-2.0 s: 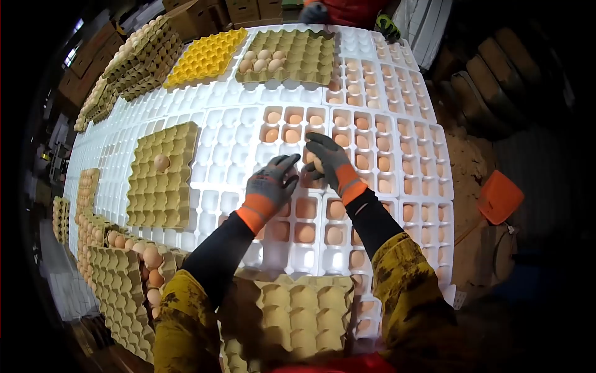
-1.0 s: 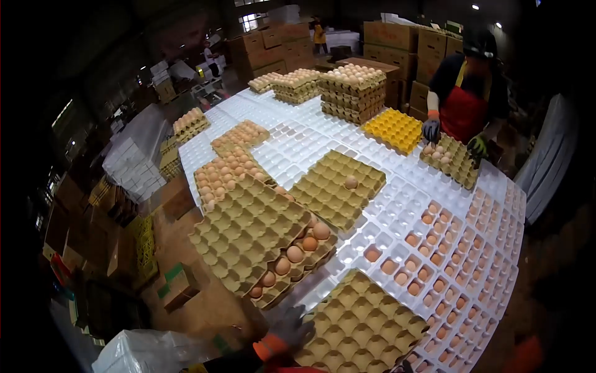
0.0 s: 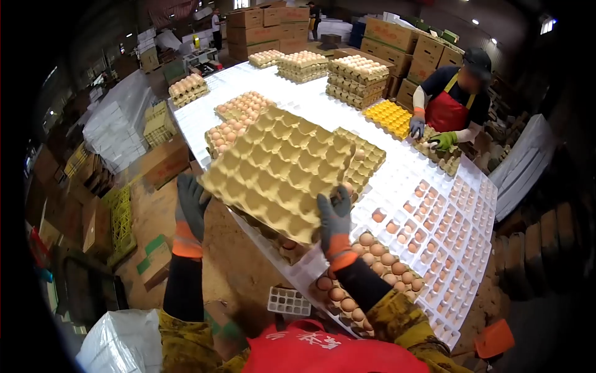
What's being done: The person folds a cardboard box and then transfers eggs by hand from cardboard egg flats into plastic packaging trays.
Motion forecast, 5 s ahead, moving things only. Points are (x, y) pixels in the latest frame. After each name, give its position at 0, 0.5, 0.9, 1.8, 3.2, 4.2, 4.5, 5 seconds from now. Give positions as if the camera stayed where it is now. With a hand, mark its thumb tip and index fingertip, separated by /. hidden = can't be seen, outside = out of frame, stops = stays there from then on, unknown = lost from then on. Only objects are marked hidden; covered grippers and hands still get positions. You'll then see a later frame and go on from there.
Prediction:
empty cardboard egg flat: (277, 173) (276, 181) (283, 184) stops
cardboard egg flat: (371, 284) (371, 284) (371, 284) (371, 284) (371, 284) (371, 284) (373, 284) (399, 296)
left hand: (190, 186)/(193, 174) (239, 194)/(232, 190) (275, 243)/(268, 220) (376, 306)/(382, 299) (401, 244)/(405, 231) (378, 215)/(377, 207) (339, 260)/(336, 255) (361, 265)/(361, 264)
right hand: (319, 197)/(335, 184) (300, 217)/(313, 201) (424, 316)/(429, 306) (404, 332)/(405, 324) (415, 256)/(418, 249) (421, 220)/(423, 213) (412, 313)/(410, 311) (420, 330)/(426, 324)

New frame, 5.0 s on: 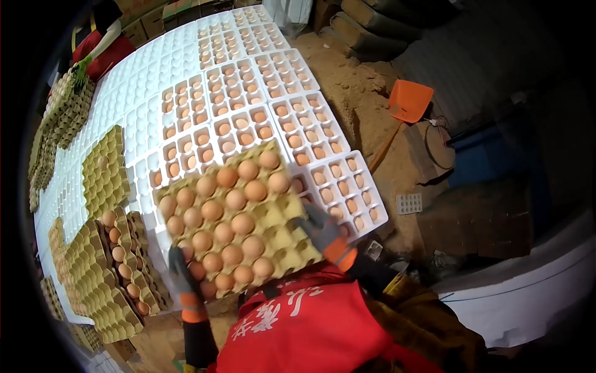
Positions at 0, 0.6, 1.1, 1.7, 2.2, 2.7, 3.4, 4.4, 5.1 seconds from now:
cardboard egg flat: (237, 219) (319, 178) (316, 179) (320, 175) stops
left hand: (176, 252)/(181, 245) (278, 195)/(275, 193) (271, 194)/(265, 192) (344, 216)/(339, 201) (331, 197)/(327, 187) (326, 179)/(322, 167) (186, 238)/(171, 230) (160, 205)/(155, 197) (306, 243)/(304, 221)
right hand: (296, 222)/(297, 204) (372, 166)/(364, 162) (357, 176)/(348, 168) (363, 208)/(351, 193) (353, 190)/(347, 175) (344, 175)/(338, 162) (240, 216)/(234, 194) (253, 213)/(249, 192) (321, 230)/(311, 216)

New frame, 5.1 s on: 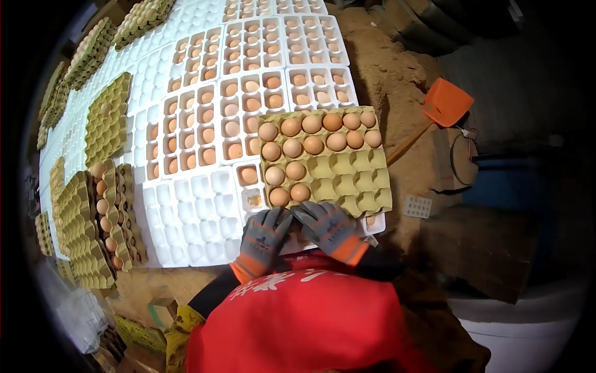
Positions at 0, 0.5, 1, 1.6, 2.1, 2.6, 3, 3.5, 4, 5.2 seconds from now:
brown egg: hidden hidden hidden (171, 192) (183, 189) stops
brown egg: hidden hidden hidden (220, 187) (202, 186) stops
brown egg: hidden hidden hidden (244, 191) (221, 187) (223, 182) stops
brown egg: hidden hidden hidden hidden (150, 201) hidden hidden hidden (164, 194) (164, 194)
left hand: (286, 237)/(289, 214) (282, 212)/(287, 190) (274, 191)/(273, 166) (174, 200)/(160, 187) (152, 199)/(145, 184) (163, 196)/(162, 182) (169, 195)/(165, 183) (164, 193)/(162, 182) (322, 170)/(327, 147) (332, 131)/(335, 118)
right hand: (306, 228)/(298, 211) (307, 204)/(302, 182) (299, 184)/(293, 163) (210, 203)/(209, 180) (198, 194)/(200, 181) (224, 208)/(217, 191) (247, 193)/(239, 172) (231, 207)/(226, 191) (382, 147)/(375, 128) (359, 133)/(355, 115)

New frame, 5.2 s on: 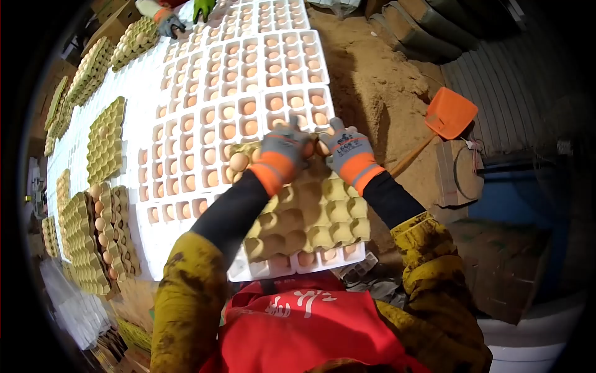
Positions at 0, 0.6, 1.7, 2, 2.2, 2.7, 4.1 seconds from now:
left hand: (302, 159)/(305, 145) (162, 253)/(151, 239) (148, 246)/(139, 236) (166, 239)/(155, 224) (203, 221)/(191, 200) (204, 179)/(209, 163) (165, 268)/(156, 253)
right hand: (332, 160)/(328, 140) (184, 258)/(179, 237) (190, 266)/(180, 251) (232, 244)/(222, 225) (281, 194)/(275, 168) (322, 157)/(317, 141) (235, 254)/(228, 244)

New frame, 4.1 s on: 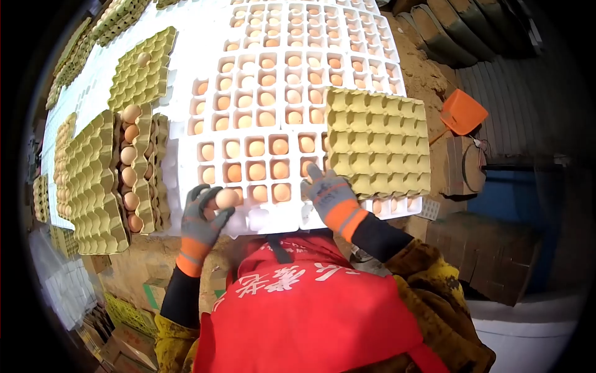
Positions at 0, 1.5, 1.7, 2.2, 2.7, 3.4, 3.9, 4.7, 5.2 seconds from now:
cardboard egg flat: (378, 143) (378, 143) (378, 143) (379, 144) (186, 105) (103, 183) (58, 202) (59, 170) (59, 170)
left hand: (226, 211)/(216, 191) (201, 247)/(181, 225) (207, 241)/(184, 222) (333, 164)/(314, 142) (158, 240)/(109, 227) (108, 242)/(103, 235) (55, 253)/(56, 233) (117, 235)/(108, 219) (116, 220)/(108, 200)
right hand: (318, 195)/(309, 186) (207, 235)/(193, 224) (209, 219)/(197, 206) (433, 165)/(438, 157) (338, 66)/(334, 34) (104, 113)/(111, 108) (69, 145)/(71, 123) (126, 228)/(127, 217) (129, 217)/(124, 193)

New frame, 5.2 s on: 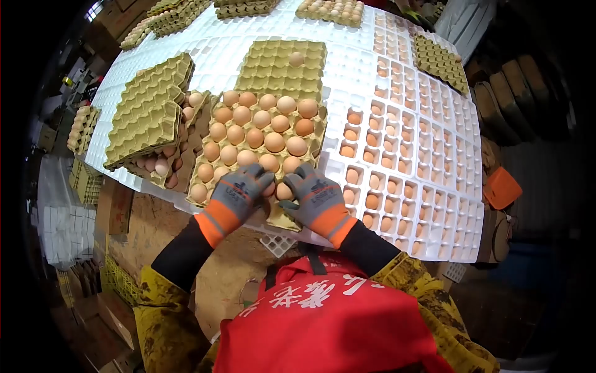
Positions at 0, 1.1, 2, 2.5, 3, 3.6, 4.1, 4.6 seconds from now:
cardboard flat of brown eggs: (256, 154) (256, 154) (256, 154) (256, 154) (256, 154) (258, 157) (265, 161) (432, 186)
brown egg: hidden (456, 252) (442, 239) (405, 223) hidden hidden hidden hidden
left hand: (261, 203)/(269, 178) (343, 231)/(347, 205) (345, 238)/(341, 225) (347, 212)/(353, 195) (287, 242)/(295, 217) (196, 147)/(209, 146) (179, 154)/(194, 150) (380, 171)/(387, 169)
right hand: (284, 205)/(290, 180) (441, 251)/(448, 243) (449, 234)/(441, 223) (407, 226)/(404, 209) (327, 199)/(323, 184) (311, 168)/(309, 164) (328, 173)/(323, 165) (469, 180)/(458, 174)

